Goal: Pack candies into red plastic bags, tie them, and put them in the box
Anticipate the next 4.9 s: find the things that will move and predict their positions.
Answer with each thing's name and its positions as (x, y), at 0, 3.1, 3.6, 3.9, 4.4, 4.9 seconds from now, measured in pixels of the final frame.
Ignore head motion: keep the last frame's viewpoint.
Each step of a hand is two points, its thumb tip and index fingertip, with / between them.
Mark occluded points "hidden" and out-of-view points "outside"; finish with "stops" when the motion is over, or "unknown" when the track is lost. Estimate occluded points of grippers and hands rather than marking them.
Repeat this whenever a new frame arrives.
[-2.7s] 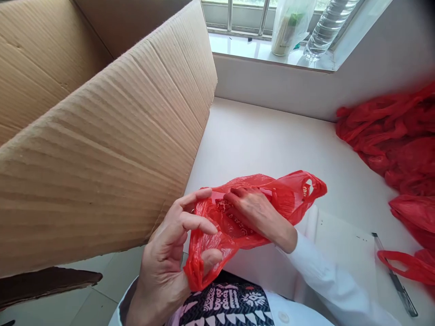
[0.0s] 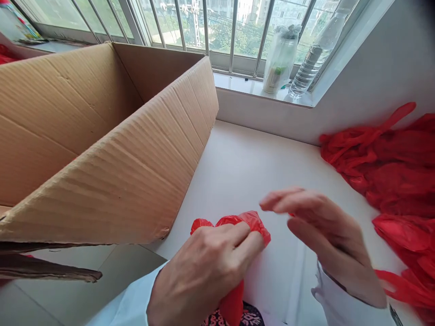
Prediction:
red plastic bag: (235, 249) hidden hidden (76, 159) (76, 159) hidden
red plastic bag: hidden (388, 102) (348, 140) (348, 138) (252, 188) (249, 208)
right hand: (279, 230)/(261, 230) (303, 121)/(300, 120) (348, 127)/(357, 125) (346, 118)/(350, 118) (255, 174)/(270, 179) (254, 218)/(253, 211)

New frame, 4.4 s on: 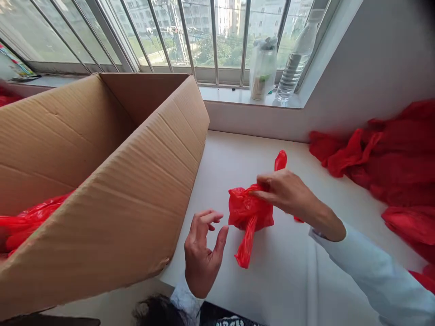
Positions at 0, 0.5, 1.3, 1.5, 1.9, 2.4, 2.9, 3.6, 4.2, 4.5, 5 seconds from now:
red plastic bag: (250, 210) (251, 228) (264, 231) (265, 225) (287, 232) (268, 252) (251, 261) (273, 251) (272, 243) (277, 237) (289, 239)
left hand: (223, 226)/(224, 218) (253, 237)/(254, 223) (248, 239)/(257, 237) (230, 229)/(232, 226) (238, 242)/(233, 243) (225, 286)/(243, 286) (246, 315)/(237, 315) (233, 264)/(245, 239) (235, 247)/(250, 222) (234, 241)/(251, 218) (233, 245)/(258, 222)
right hand: (253, 188)/(269, 192) (259, 233)/(257, 225) (275, 230)/(269, 231) (314, 208)/(313, 211) (289, 223)/(292, 227) (344, 247)/(359, 223) (289, 247)/(275, 240) (310, 254)/(287, 236) (273, 254)/(262, 251) (271, 253)/(256, 235) (311, 204)/(312, 203)

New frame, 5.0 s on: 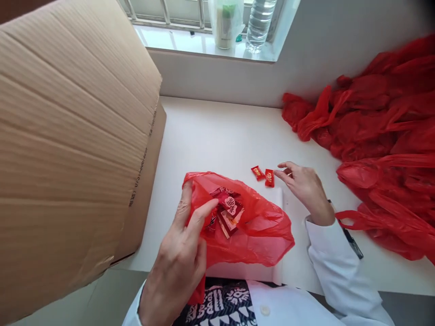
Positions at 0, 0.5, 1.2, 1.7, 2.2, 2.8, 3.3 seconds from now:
red plastic bag: (238, 222) (225, 238) (234, 216) (212, 276) hidden (193, 293) (193, 288)
small red candy with yellow lettering: (269, 177) (283, 222) hidden hidden hidden hidden hidden
left hand: (189, 232)/(216, 202) (192, 264)/(221, 204) (157, 288)/(201, 265) (230, 299)/(206, 208) (212, 277)/outside (183, 241)/outside (190, 301)/(206, 289)
right hand: (276, 173)/(278, 171) (271, 228)/(267, 216) (295, 209)/(276, 205) (382, 220)/(365, 224) unknown

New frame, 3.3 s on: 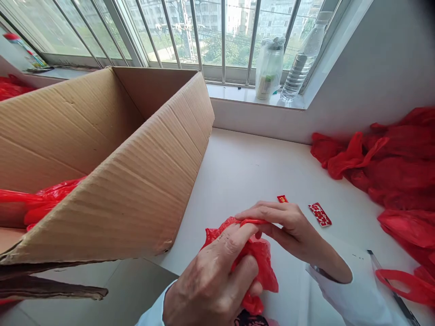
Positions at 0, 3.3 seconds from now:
red plastic bag: (350, 156) (293, 166)
left hand: (248, 264)/(254, 267) (223, 206)/(228, 203)
right hand: (257, 223)/(236, 218) (305, 169)/(299, 168)

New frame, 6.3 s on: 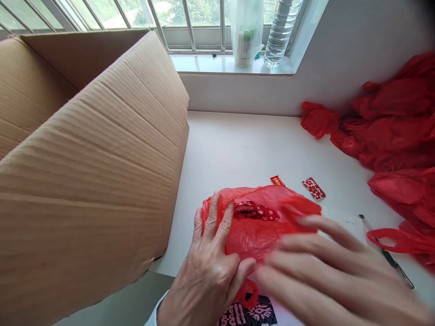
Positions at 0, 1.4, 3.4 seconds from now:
red plastic bag: (255, 222) (248, 207) (256, 219)
left hand: (247, 258)/(230, 270) (236, 201)/(230, 207) (220, 216)/(243, 201)
right hand: (279, 258)/(258, 255) (262, 216)/(261, 208) (320, 169)/(317, 165)

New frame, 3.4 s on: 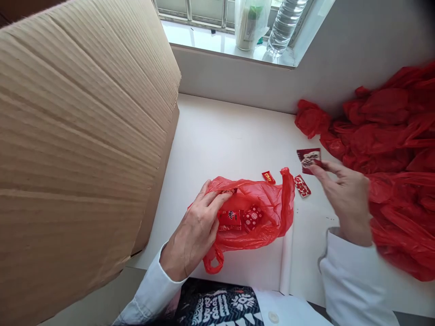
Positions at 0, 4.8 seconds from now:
red plastic bag: (248, 216) (275, 272)
dark red candy packet: (309, 159) (286, 175)
left hand: (210, 212)/(235, 197) (223, 319)/(205, 230)

